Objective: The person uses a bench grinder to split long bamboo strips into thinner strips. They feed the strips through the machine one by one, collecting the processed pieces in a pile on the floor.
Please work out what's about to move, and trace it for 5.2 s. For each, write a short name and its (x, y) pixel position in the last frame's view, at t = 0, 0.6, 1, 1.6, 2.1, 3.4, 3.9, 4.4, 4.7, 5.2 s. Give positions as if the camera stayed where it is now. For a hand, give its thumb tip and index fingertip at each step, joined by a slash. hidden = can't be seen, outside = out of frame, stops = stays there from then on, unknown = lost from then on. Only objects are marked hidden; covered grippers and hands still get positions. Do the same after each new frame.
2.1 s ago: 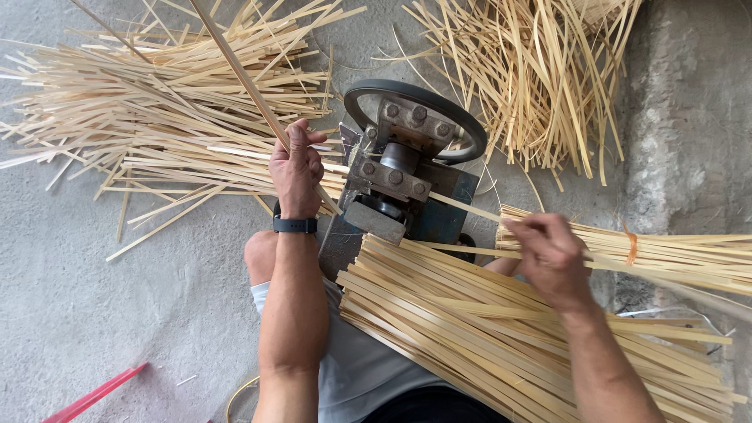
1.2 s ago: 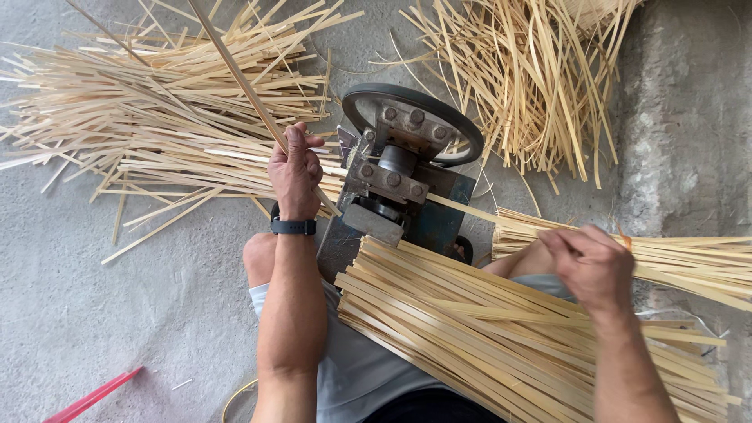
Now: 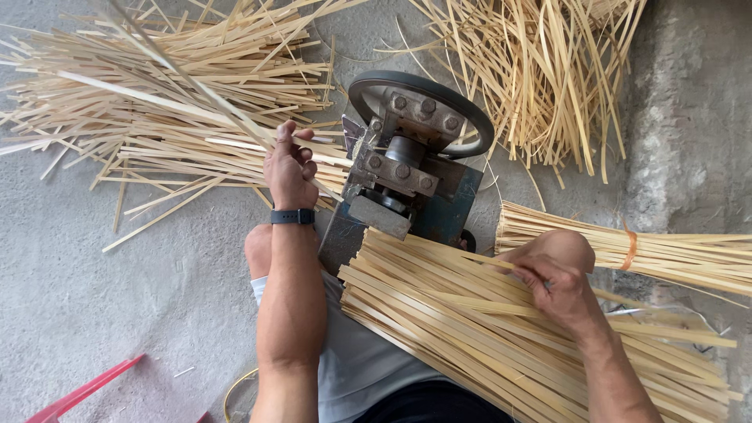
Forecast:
bunch of thin split bamboo strips: (229, 112) (223, 104) (257, 95) (226, 108) (187, 120) (194, 99) (200, 104) (200, 107) (236, 105) (249, 100)
long flat bamboo strip: (570, 286) (580, 236) (523, 217) hidden hidden hidden hidden hidden hidden hidden
long yellowish bamboo strip: (582, 322) (582, 322) (582, 322) (581, 298) (603, 304) (719, 43) hidden hidden hidden hidden
long flat bamboo strip: hidden hidden hidden hidden hidden hidden (549, 286) (567, 278) (594, 250) (516, 224)
left hand: (282, 126)/(293, 123) (266, 121)/(287, 117) (296, 122)/(317, 115) (269, 120)/(292, 117) (241, 128)/(267, 123) (246, 125)/(270, 124) (239, 127)/(271, 124) (250, 126)/(265, 119) (276, 119)/(292, 120) (298, 118)/(312, 119)
right hand: (514, 271)/(515, 261) (551, 229)/(558, 230) (515, 226)/(525, 216) (535, 296)/(532, 292) (566, 290)/(568, 285) (740, 112)/(743, 97) (489, 272)/(490, 264) (519, 273)/(517, 259) (552, 242)/(557, 229) (508, 236)/(516, 219)

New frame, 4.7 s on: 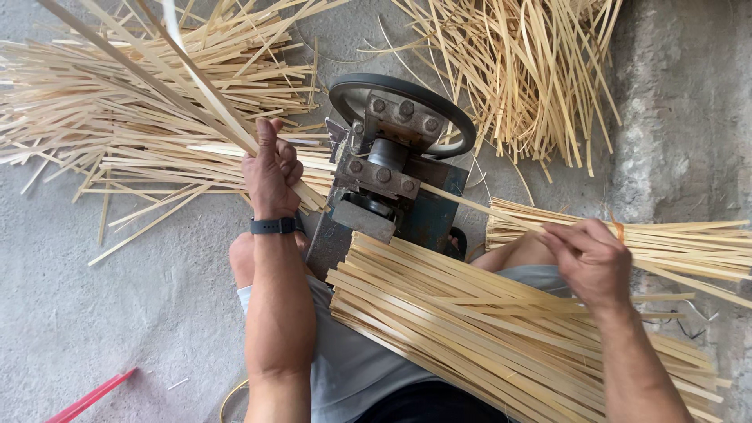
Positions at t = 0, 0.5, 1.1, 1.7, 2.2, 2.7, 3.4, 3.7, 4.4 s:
bunch of thin split bamboo strips: (217, 112) (231, 106) (232, 114) (168, 128) (195, 116) (201, 109) (169, 134) (181, 114) (209, 108)
long flat bamboo strip: (582, 243) (505, 221) hidden hidden hidden hidden hidden hidden hidden
long flat bamboo strip: hidden hidden (551, 298) (574, 241) (541, 228) hidden hidden hidden hidden
long flat bamboo strip: hidden hidden hidden hidden hidden (546, 290) (569, 265) (584, 235) hidden
left hand: (259, 125)/(277, 125) (282, 124)/(297, 123) (267, 124)/(290, 126) (220, 129)/(246, 129) (283, 130)/(290, 139) (273, 131)/(281, 131) (230, 135)/(249, 123) (248, 122)/(264, 143) (281, 123)/(299, 119)
right hand: (541, 237)/(545, 224) (497, 233)/(504, 215) (518, 294)/(519, 290) (538, 233)/(548, 221) (522, 234)/(530, 221) (497, 281)/(500, 274) (564, 264)/(562, 261) (560, 230)/(566, 225) (497, 264)/(498, 254)

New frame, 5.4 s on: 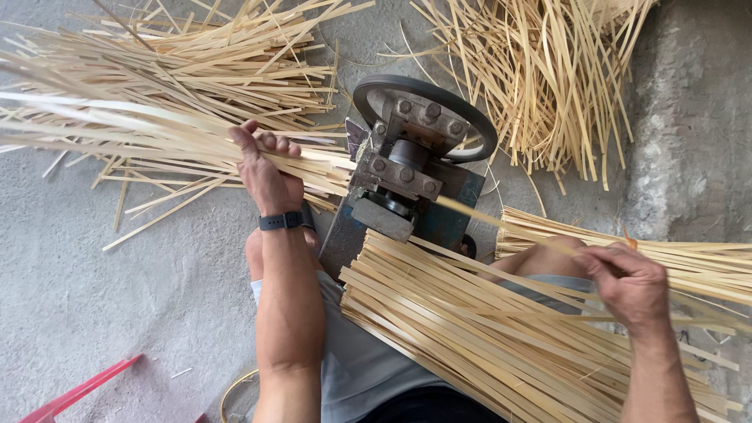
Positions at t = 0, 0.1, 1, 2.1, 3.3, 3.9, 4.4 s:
bunch of thin split bamboo strips: (182, 141) (182, 137) (206, 111) (225, 106) (228, 107) stops
long flat bamboo strip: hidden hidden hidden (576, 281) (531, 231) hidden hidden
long flat bamboo strip: hidden hidden hidden hidden hidden (573, 282) (565, 248)
left hand: (233, 132)/(258, 122) (228, 129)/(254, 120) (270, 120)/(287, 130) (285, 120)/(299, 125) (285, 119)/(297, 126) (285, 119)/(297, 127) (294, 119)/(302, 123)
right hand: (572, 262)/(575, 258) (583, 250)/(587, 247) (533, 271)/(531, 267) (511, 268)/(512, 262) (486, 235)/(491, 226) (533, 273)/(533, 272) (489, 220)/(491, 212)

